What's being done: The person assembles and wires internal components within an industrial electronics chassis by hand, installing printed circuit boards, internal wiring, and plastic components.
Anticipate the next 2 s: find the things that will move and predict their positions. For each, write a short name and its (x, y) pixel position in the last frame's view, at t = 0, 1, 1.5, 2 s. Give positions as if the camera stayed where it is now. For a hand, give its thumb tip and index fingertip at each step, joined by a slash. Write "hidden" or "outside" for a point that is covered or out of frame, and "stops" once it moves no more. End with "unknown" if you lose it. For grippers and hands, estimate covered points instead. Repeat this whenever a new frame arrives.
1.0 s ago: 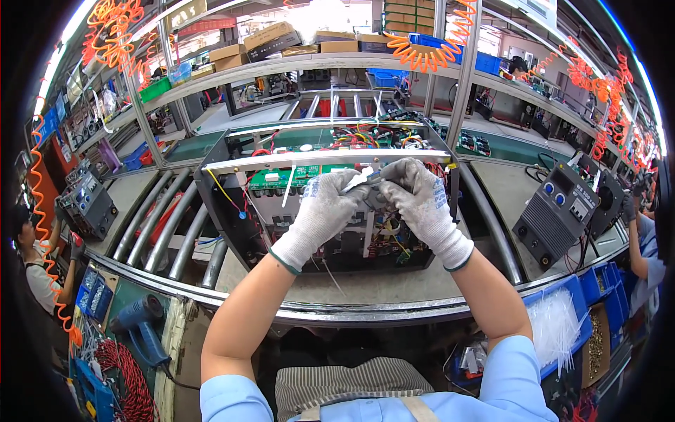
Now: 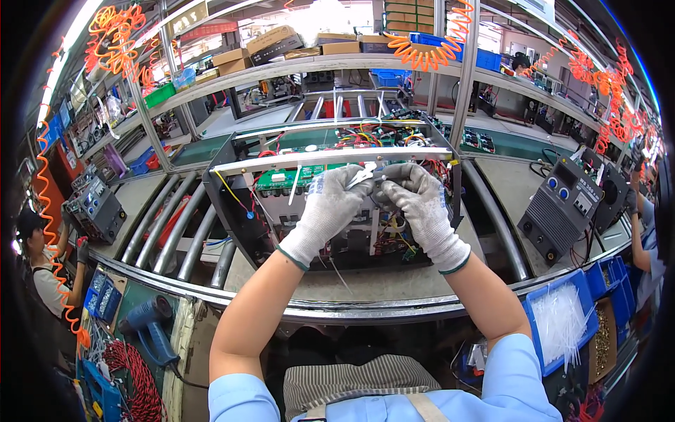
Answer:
small white tube: (361, 177) (378, 291) (384, 192) (355, 200)
left hand: (370, 184)/(367, 180) (361, 289)/(373, 275) (367, 196)/(376, 184) (365, 224)/(367, 216)
right hand: (386, 183)/(385, 176) (391, 294)/(392, 273) (394, 282)/(394, 274) (397, 282)/(398, 274)

